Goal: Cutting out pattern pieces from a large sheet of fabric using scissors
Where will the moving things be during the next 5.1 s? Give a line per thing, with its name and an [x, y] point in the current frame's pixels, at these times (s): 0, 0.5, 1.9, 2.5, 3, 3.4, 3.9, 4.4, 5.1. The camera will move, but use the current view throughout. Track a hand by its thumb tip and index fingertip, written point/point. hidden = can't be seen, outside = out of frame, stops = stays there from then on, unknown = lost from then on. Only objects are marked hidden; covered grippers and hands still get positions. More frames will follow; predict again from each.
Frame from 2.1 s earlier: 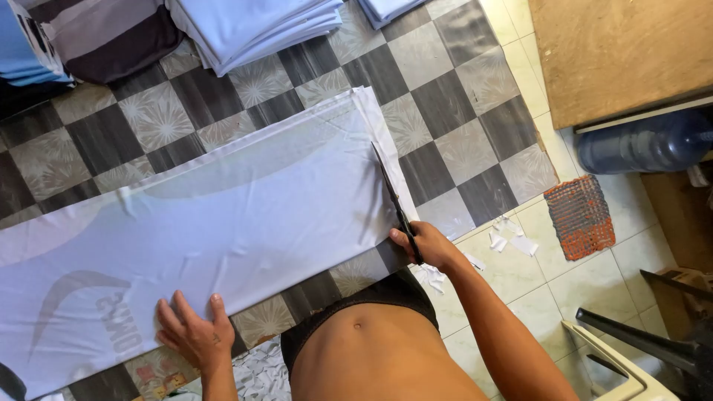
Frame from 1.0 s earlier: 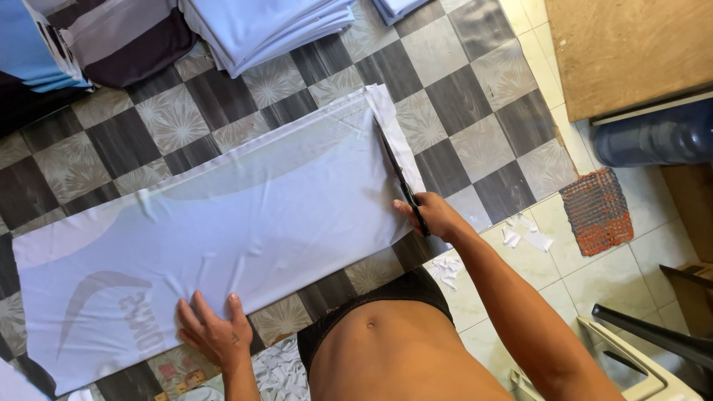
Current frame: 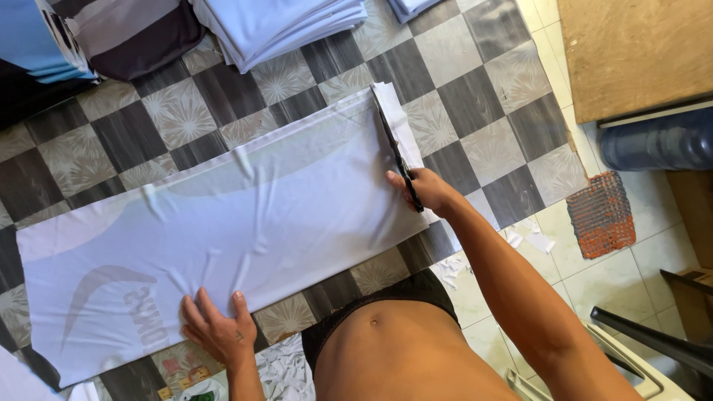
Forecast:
black-handled scissors: [398, 156] [396, 148] [465, 99] [463, 93] [461, 91] [460, 92] [457, 94] [458, 94] [456, 101]
folded white printed jersey fabric: [219, 228] [219, 228] [219, 228] [219, 228] [239, 239] [237, 242] [237, 244] [238, 245] [247, 249]
short white fabric strip: [408, 148] [408, 148] [499, 153] [500, 154] [500, 153] [500, 153] [499, 153] [499, 153] [502, 140]
left hand: [235, 293]/[203, 292] [236, 294]/[204, 291] [409, 229]/[382, 202] [395, 116]/[391, 120] [382, 113]/[379, 110] [385, 116]/[383, 112] [383, 117]/[382, 112] [383, 112]/[379, 103] [400, 134]/[383, 127]
right hand: [386, 174]/[407, 190] [383, 167]/[411, 177] [473, 127]/[490, 121] [491, 106]/[504, 99] [487, 100]/[502, 98] [488, 99]/[500, 99] [489, 96]/[498, 98] [488, 96]/[498, 99] [492, 107]/[498, 98]

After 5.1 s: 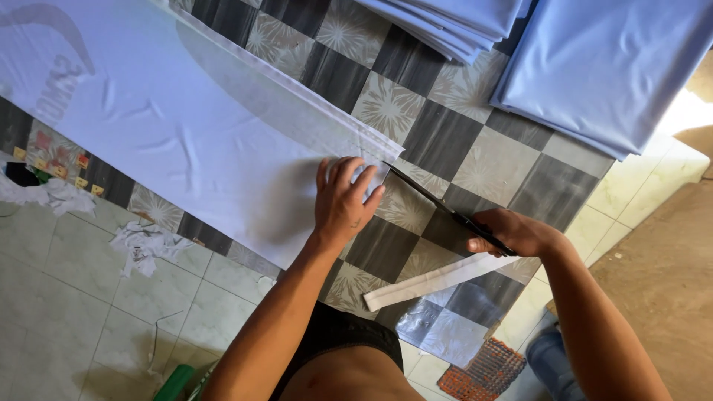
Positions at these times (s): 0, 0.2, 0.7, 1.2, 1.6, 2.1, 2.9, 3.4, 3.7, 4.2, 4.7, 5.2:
black-handled scissors: [450, 212] [444, 200] [439, 193] [443, 191] [427, 184] [420, 179] [398, 165] [384, 157] [370, 150] [361, 139] [348, 129] [338, 123]
left hand: [381, 185]/[373, 167] [388, 187]/[378, 166] [369, 199]/[359, 181] [370, 201]/[362, 183] [390, 198]/[382, 171] [390, 206]/[383, 178] [397, 213]/[389, 180] stops
right hand: [462, 249]/[478, 246] [454, 236]/[472, 232] [447, 228]/[467, 224] [453, 230]/[474, 227] [433, 221]/[454, 215] [428, 215]/[451, 209] [402, 205]/[430, 199] [387, 195]/[419, 191] [371, 187]/[401, 182] [368, 177]/[397, 172] [351, 162]/[381, 160] [342, 159]/[370, 157]

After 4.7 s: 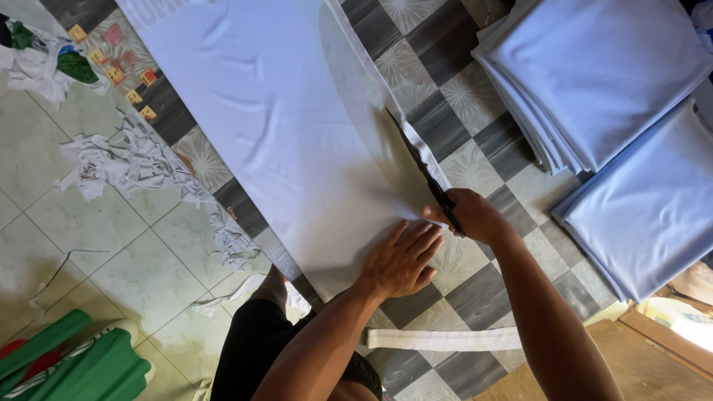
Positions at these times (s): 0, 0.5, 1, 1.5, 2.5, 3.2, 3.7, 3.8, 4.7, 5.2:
black-handled scissors: [429, 177] [422, 168] [415, 154] [408, 142] [387, 115] [374, 93] [431, 121] [443, 141] [389, 109] [372, 90]
long white fabric offcut: [400, 114] [400, 114] [400, 114] [400, 114] [400, 114] [400, 114] [401, 52] stops
left hand: [434, 269]/[443, 236] [432, 268]/[442, 236] [433, 269]/[442, 238] [433, 269]/[442, 237] [433, 269]/[441, 237] [433, 269]/[441, 236] [415, 244]/[415, 206] [320, 171]/[303, 134] [234, 116]/[198, 85] [234, 119]/[198, 86]
right hand: [421, 208]/[442, 216] [413, 202]/[435, 210] [404, 182]/[429, 194] [398, 175]/[423, 185] [375, 142]/[401, 156] [363, 122]/[390, 136] [435, 152]/[444, 165] [436, 177]/[459, 178] [376, 151]/[415, 149] [343, 139]/[389, 134]

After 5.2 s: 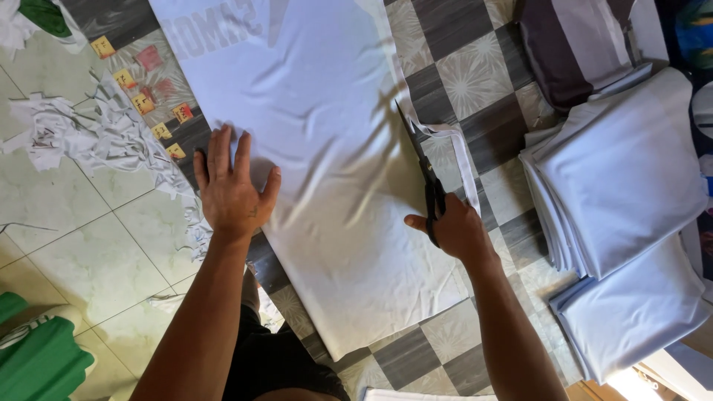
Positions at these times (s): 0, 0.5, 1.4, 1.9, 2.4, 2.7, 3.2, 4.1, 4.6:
black-handled scissors: [426, 170] [425, 162] [418, 146] [409, 127] [404, 114] [400, 100] [395, 90] [401, 67] [416, 53]
right hand: [390, 216]/[431, 212] [404, 207]/[440, 207] [396, 185]/[433, 193] [392, 169]/[418, 180] [388, 148]/[410, 165] [391, 133]/[411, 156] [385, 122]/[405, 142] [400, 92]/[416, 118] [426, 86]/[451, 95]

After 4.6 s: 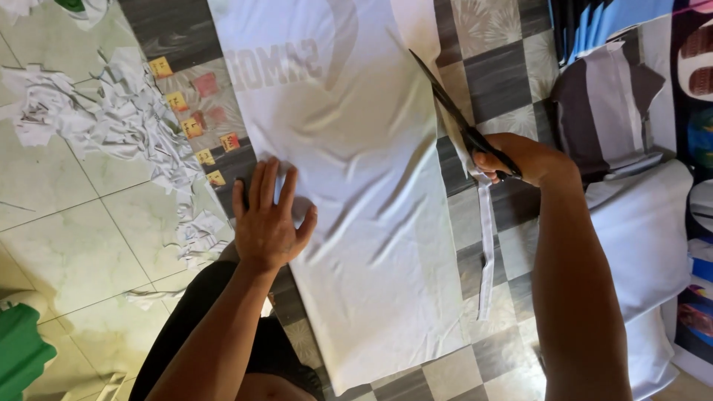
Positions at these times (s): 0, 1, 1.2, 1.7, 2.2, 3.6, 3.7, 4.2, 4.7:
black-handled scissors: [465, 123] [465, 113] [461, 111] [460, 111] [457, 111] [433, 104] [431, 105] [413, 96] [399, 84]
right hand: [472, 156]/[490, 165] [487, 148]/[490, 153] [477, 144]/[488, 156] [472, 147]/[489, 154] [459, 146]/[493, 165] [426, 139]/[453, 152] [421, 138]/[447, 154] [401, 119]/[422, 147] [381, 109]/[405, 136]

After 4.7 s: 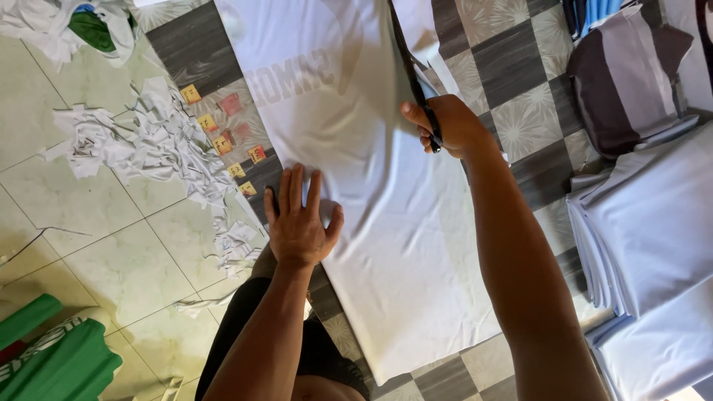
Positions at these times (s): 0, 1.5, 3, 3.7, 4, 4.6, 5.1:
black-handled scissors: [413, 78] [392, 26] outside [523, 261] outside outside [542, 309]
folded white printed jersey fabric: [359, 131] [359, 131] [359, 131] [359, 131] [359, 131] [350, 133] [354, 154]
long white fabric offcut: [443, 74] [443, 74] [443, 74] [517, 178] [521, 303] outside hidden
left hand: [337, 208]/[318, 174] [335, 207]/[315, 171] [337, 206]/[317, 172] [339, 208]/[322, 176] [341, 223]/[318, 185] [399, 374]/[412, 369] [393, 385]/[387, 382]
right hand: [398, 104]/[424, 127] [374, 43]/[401, 83] outside/[402, 33] [492, 271]/[493, 305] outside outside [504, 333]/[517, 334]

